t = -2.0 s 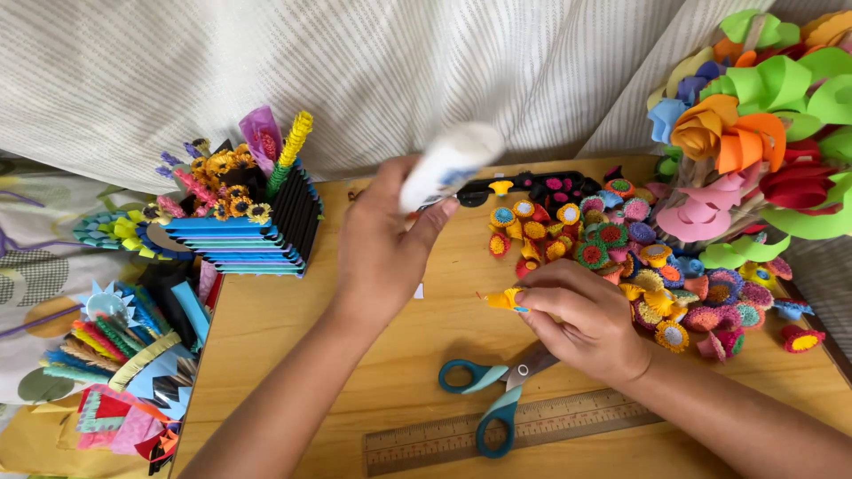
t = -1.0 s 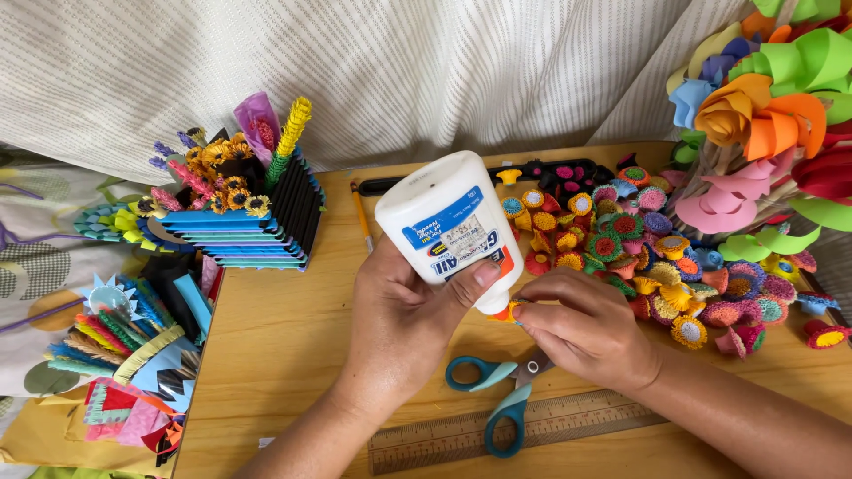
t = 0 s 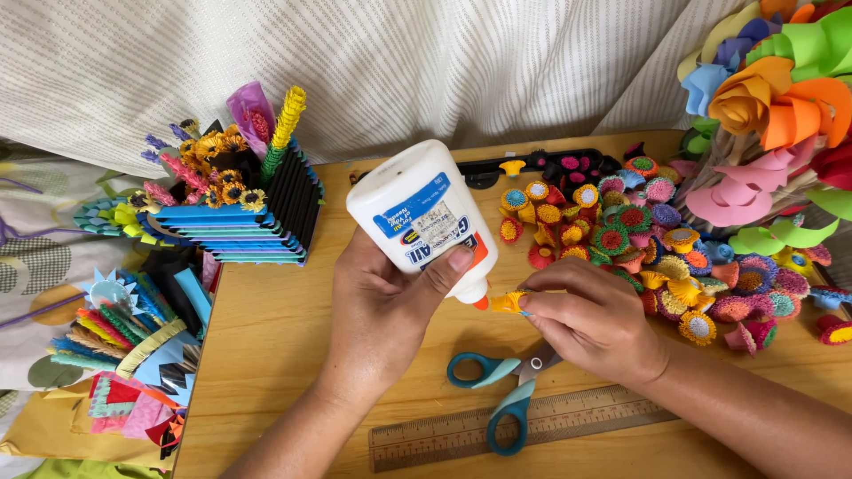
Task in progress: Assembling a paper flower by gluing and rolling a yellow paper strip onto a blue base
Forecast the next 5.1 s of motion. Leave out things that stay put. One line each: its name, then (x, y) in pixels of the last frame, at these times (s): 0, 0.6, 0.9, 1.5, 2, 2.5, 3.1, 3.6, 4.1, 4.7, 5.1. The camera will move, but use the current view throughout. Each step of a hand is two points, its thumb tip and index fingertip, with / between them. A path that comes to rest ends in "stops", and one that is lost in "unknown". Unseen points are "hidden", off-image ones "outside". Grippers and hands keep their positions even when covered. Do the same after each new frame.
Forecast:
white glue bottle with orange cap: (423, 221) (421, 221) (421, 221) (433, 228) (436, 236) (438, 238) (439, 243) (437, 194) (446, 171) (452, 185) (452, 185)
yellow paper flower with blue center: (509, 303) (514, 300) (519, 298) (521, 298) (524, 294) (529, 289) (531, 289) (533, 288) (536, 288) (540, 279) (535, 277)
left hand: (468, 254)/(445, 229) (463, 254)/(443, 226) (464, 257)/(446, 228) (480, 267)/(462, 241) (483, 274)/(472, 253) (489, 279)/(479, 260) (486, 280)/(467, 245) (443, 193)/(448, 184) (445, 190)/(465, 178) (503, 249)/(499, 258) (513, 297)/(501, 279)
right hand: (526, 306)/(526, 305) (523, 303)/(524, 298) (522, 300)/(523, 294) (521, 300)/(524, 291) (518, 300)/(525, 288) (517, 298)/(528, 284) (517, 298)/(535, 284) (522, 294)/(533, 284) (527, 290)/(535, 283) (527, 287)/(537, 273) (526, 291)/(530, 272)

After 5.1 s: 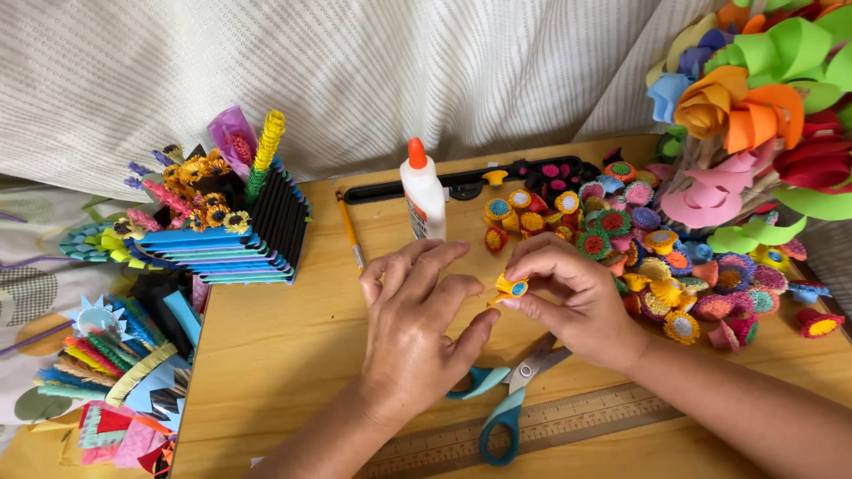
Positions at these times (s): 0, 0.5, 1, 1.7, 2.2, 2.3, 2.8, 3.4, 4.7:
yellow paper flower with blue center: (514, 286) (510, 289) (508, 298) (503, 301) (501, 302) (501, 301) (500, 306) (494, 306) (494, 291)
left hand: (492, 307)/(478, 290) (484, 301)/(485, 305) (484, 302)/(482, 305) (482, 301)/(480, 305) (481, 303)/(481, 313) (483, 306)/(478, 313) (476, 304)/(478, 310) (479, 313)/(468, 305) (484, 310)/(486, 280)
right hand: (506, 301)/(508, 282) (505, 309)/(507, 284) (505, 314)/(501, 297) (504, 317)/(499, 295) (501, 317)/(499, 299) (501, 319)/(498, 298) (502, 319)/(492, 302) (496, 329)/(481, 301) (506, 300)/(496, 279)

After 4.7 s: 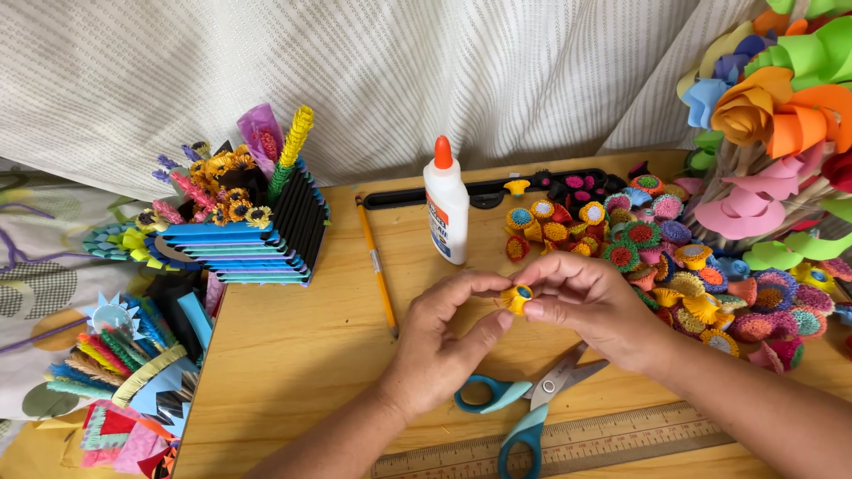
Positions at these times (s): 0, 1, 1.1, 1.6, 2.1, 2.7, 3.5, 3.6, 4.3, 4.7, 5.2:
yellow paper flower with blue center: (518, 298) (522, 305) (523, 308) (523, 307) (523, 309) (522, 309) (517, 306) (513, 302) (501, 295) stops
left hand: (508, 315)/(511, 285) (505, 311)/(513, 312) (506, 314)/(515, 313) (509, 313)/(518, 312) (516, 314)/(514, 303) (522, 317)/(509, 300) (519, 318)/(505, 304) (517, 316)/(499, 300) (506, 310)/(492, 294) (494, 305)/(489, 289) (491, 302)/(488, 290)
right hand: (529, 309)/(518, 287) (528, 318)/(519, 297) (526, 319)/(519, 299) (527, 318)/(520, 297) (526, 316)/(519, 297) (529, 316)/(516, 299) (527, 315)/(536, 287) (529, 312)/(541, 295) (534, 322)/(512, 292) stops

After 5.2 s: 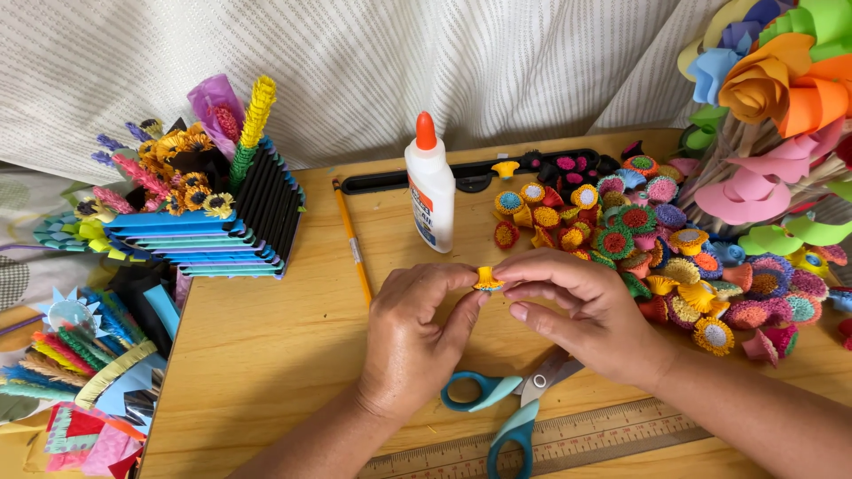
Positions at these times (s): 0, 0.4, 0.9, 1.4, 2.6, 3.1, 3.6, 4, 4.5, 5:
yellow paper flower with blue center: (487, 279) (498, 290) (503, 290) (494, 299) (492, 300) (496, 301) (497, 299) (494, 303) (496, 300) (496, 295)
left hand: (479, 292)/(475, 281) (491, 303)/(492, 292) (490, 305)/(492, 291) (489, 308)/(471, 276) (484, 304)/(468, 277) (485, 300)/(467, 269) (484, 298)/(464, 257) (490, 300)/(469, 260) stops
right hand: (517, 312)/(499, 278) (514, 312)/(503, 284) (517, 309)/(514, 289) (514, 316)/(507, 312) (509, 316)/(502, 313) (500, 318)/(505, 294) (500, 317)/(502, 280) (502, 317)/(502, 310) (504, 317)/(503, 306) (508, 310)/(505, 303)

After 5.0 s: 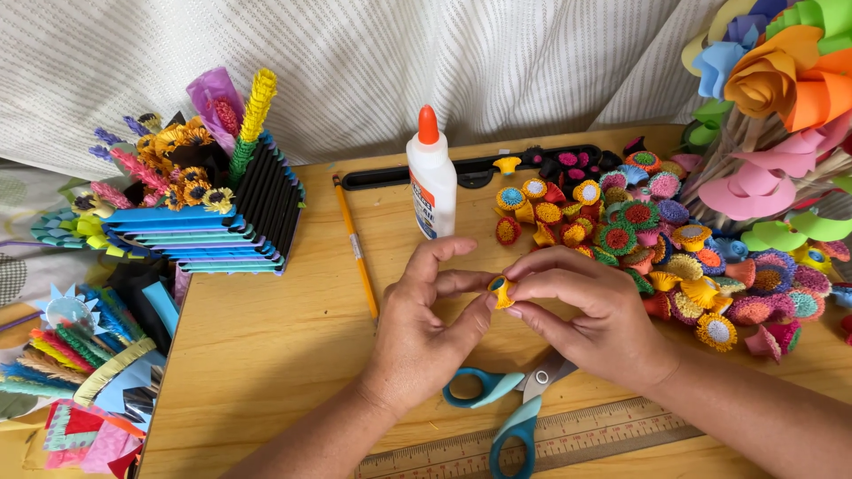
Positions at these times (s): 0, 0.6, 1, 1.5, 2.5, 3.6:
left hand: (496, 300)/(473, 251) (493, 303)/(474, 258) (491, 294)/(473, 252) (491, 292)/(481, 282) (497, 310)/(494, 290) (490, 295)/(481, 295)
right hand: (512, 307)/(510, 300) (510, 309)/(505, 299) (513, 309)/(561, 187) (515, 301)/(515, 294) (520, 307)/(512, 290) (516, 309)/(499, 259)

